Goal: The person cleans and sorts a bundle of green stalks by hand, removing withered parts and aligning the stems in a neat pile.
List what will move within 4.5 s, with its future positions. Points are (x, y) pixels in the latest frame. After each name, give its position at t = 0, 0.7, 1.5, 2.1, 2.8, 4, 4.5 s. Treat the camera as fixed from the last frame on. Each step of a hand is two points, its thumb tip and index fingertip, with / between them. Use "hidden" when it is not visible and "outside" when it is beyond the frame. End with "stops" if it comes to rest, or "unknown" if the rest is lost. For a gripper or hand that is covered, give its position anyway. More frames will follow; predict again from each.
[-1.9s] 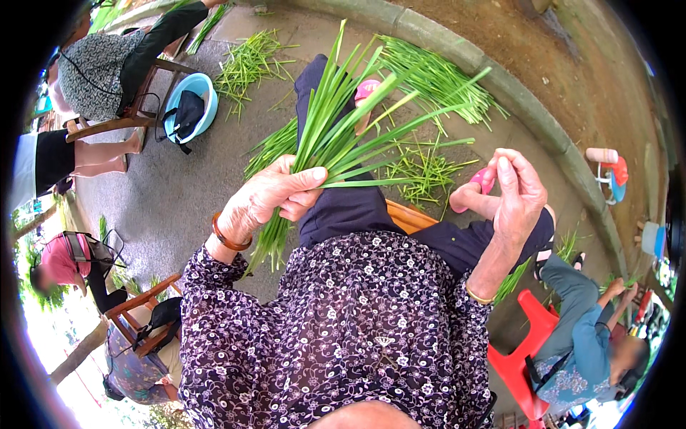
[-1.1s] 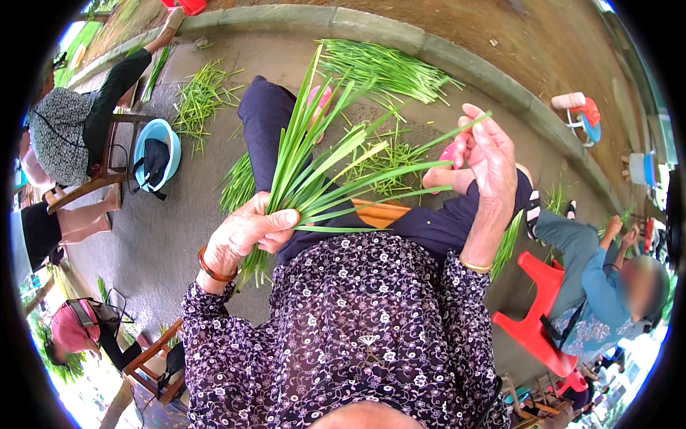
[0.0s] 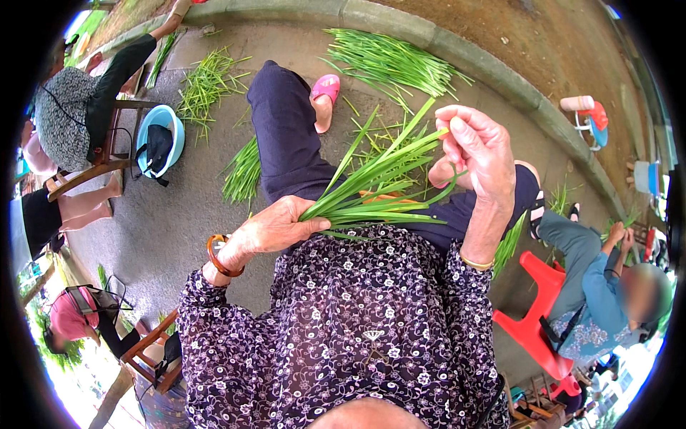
bundle of green stalks with pale stems: (338, 199) (338, 200) (337, 204) (294, 157) (323, 178) (322, 181) (306, 164)
left hand: (327, 226)/(333, 223) (329, 226)/(334, 231) (333, 218)/(329, 235) (288, 168)/(299, 184) (316, 194)/(317, 214) (316, 196)/(309, 211) (309, 187)/(310, 200)
right hand: (457, 121)/(441, 112) (446, 123)/(440, 115) (468, 106)/(465, 102) (477, 131)/(473, 123) (476, 146)/(459, 115) (466, 147)/(459, 138) (493, 128)/(495, 127)

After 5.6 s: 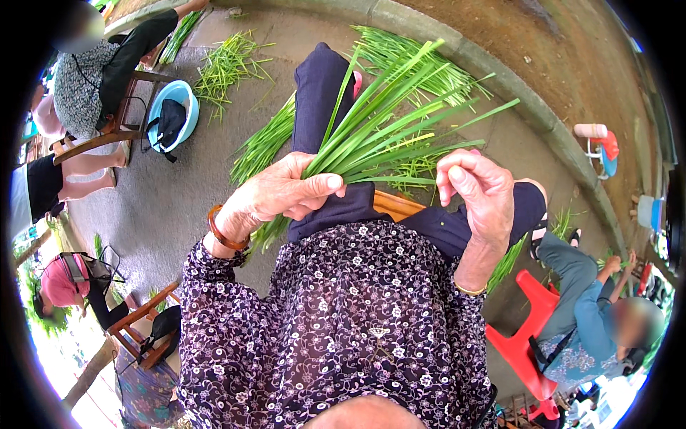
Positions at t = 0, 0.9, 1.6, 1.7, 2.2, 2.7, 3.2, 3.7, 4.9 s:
bundle of green stalks with pale stems: (343, 153) (341, 149) (336, 150) (335, 150) (354, 171) (331, 164) (317, 149) (201, 90) (293, 92)
left hand: (340, 178)/(335, 196) (340, 166)/(343, 190) (341, 185)/(348, 160) (342, 186)/(347, 159) (324, 190)/(332, 169) (305, 171)/(318, 139) (297, 153)/(307, 121) (136, 44)/(159, 35) (229, 45)/(254, 40)
right hand: (452, 171)/(440, 160) (434, 151)/(424, 144) (425, 165)/(426, 157) (425, 166)/(427, 158) (419, 168)/(420, 151) (492, 140)/(494, 133) (505, 144)/(506, 137) (485, 139)/(483, 124) (488, 122)/(427, 93)

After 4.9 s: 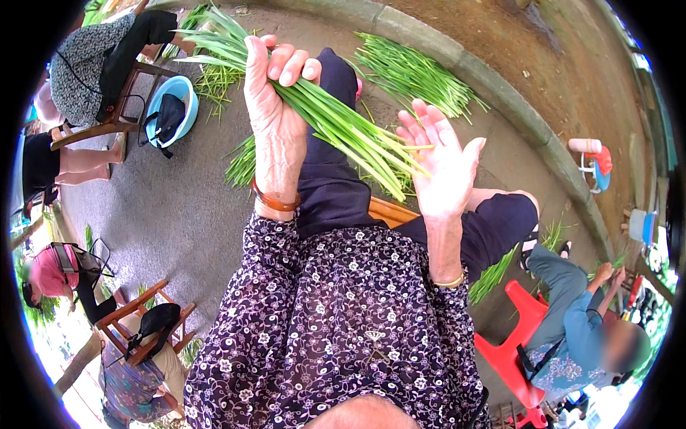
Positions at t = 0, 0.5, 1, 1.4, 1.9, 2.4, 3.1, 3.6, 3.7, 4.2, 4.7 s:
bundle of green stalks with pale stems: (302, 97) (305, 89) (307, 86) (314, 85) (300, 72) (348, 138) (348, 207) (357, 214) (351, 207) (352, 209) (352, 201)
left hand: (244, 44)/(269, 41) (260, 31)/(278, 36) (251, 34)/(270, 36) (256, 30)/(276, 32) (295, 45)/(319, 54) (370, 230)/(365, 204) (364, 240)/(370, 220) (368, 240)/(375, 228) (365, 224)/(370, 222) (367, 212)/(376, 218) (361, 198)/(375, 197)
right hand: (487, 136)/(430, 105) (459, 135)/(402, 121) (423, 160)/(436, 147) (418, 165)/(427, 154) (381, 167)/(424, 101) (414, 146)/(416, 134) (489, 150)/(465, 93) (514, 151)/(432, 105) (524, 142)/(455, 97) (485, 141)/(423, 106) (485, 151)/(414, 115)

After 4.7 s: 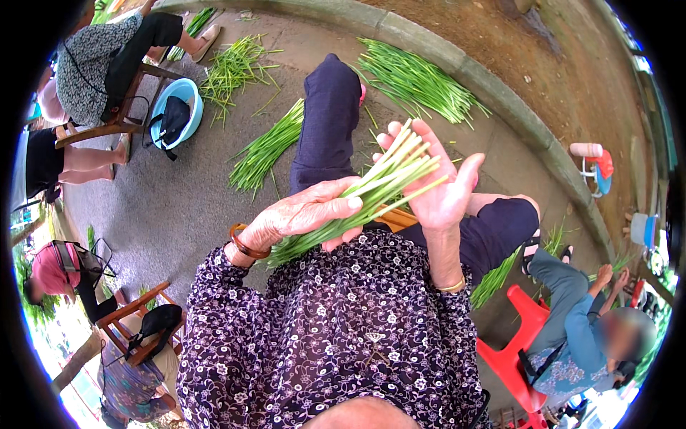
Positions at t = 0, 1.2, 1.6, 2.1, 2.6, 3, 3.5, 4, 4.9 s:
bundle of green stalks with pale stems: (354, 204) (362, 215) (354, 209) (347, 199) (348, 204) (350, 201) (344, 195) (366, 211) (367, 183)
left hand: (363, 201)/(377, 201) (380, 238)/(379, 222) (377, 225)/(383, 203) (373, 214)/(376, 185) (378, 221)/(380, 192) (376, 211)/(381, 201) (373, 206)/(384, 194) (387, 236)/(372, 218) (374, 191)/(356, 185)
right hand: (486, 155)/(415, 120) (460, 171)/(417, 126) (428, 173)/(418, 142) (397, 178)/(410, 164) (417, 167)/(421, 161) (447, 146)/(428, 128) (446, 165)/(414, 118) (430, 149)/(410, 154) (464, 123)/(455, 128)

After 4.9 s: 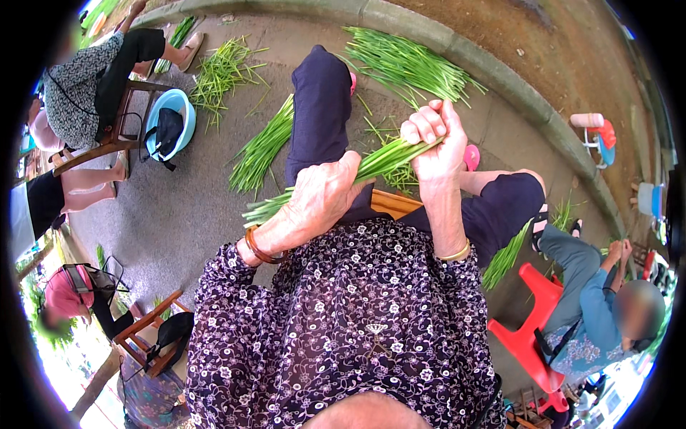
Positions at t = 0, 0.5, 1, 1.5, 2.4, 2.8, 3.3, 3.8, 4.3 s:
bundle of green stalks with pale stems: (359, 172) (351, 164) (260, 112) (232, 145) (256, 149) (263, 141) (266, 144) (265, 139) (299, 95)
left hand: (367, 179)/(348, 175) (352, 169)/(337, 165) (269, 117)/(261, 111) (244, 133)/(237, 136) (256, 148)/(249, 148) (270, 143)/(266, 141) (275, 140)/(268, 137) (272, 145)/(265, 137) (293, 55)/(294, 49)
right hand: (454, 100)/(444, 106) (486, 95)/(483, 97) (500, 111)/(496, 110) (392, 153)/(397, 153) (425, 159)/(426, 162) (430, 173)/(431, 172) (429, 176)/(429, 176) (428, 168)/(428, 170) (418, 151)/(415, 152)

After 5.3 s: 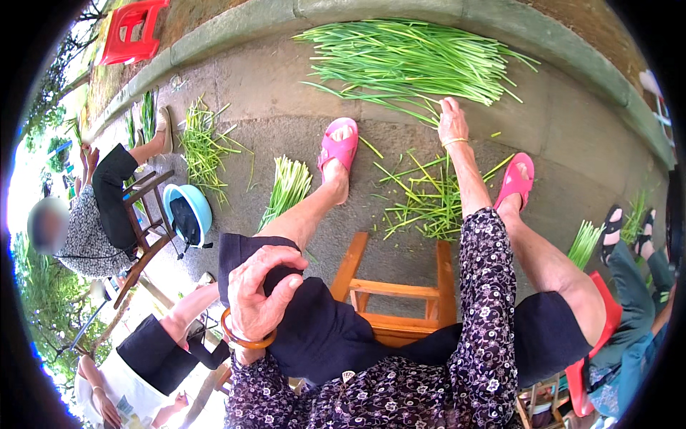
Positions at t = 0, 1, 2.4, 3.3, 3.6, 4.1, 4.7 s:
small bunch of thin green stalks: (394, 104) (404, 104) (406, 104) (443, 76) (424, 90) (447, 81) (456, 77)
left hand: (302, 275)/(297, 260) (305, 280)/(296, 256) (297, 275)/(290, 248) (296, 274)/(290, 247) (295, 280)/(287, 245) stops
right hand: (445, 114)/(442, 103) (442, 128)/(442, 120) (441, 143)/(443, 142) (452, 120)/(445, 116) (435, 135)/(442, 131) (464, 108)/(470, 104) (476, 91)/(479, 82)

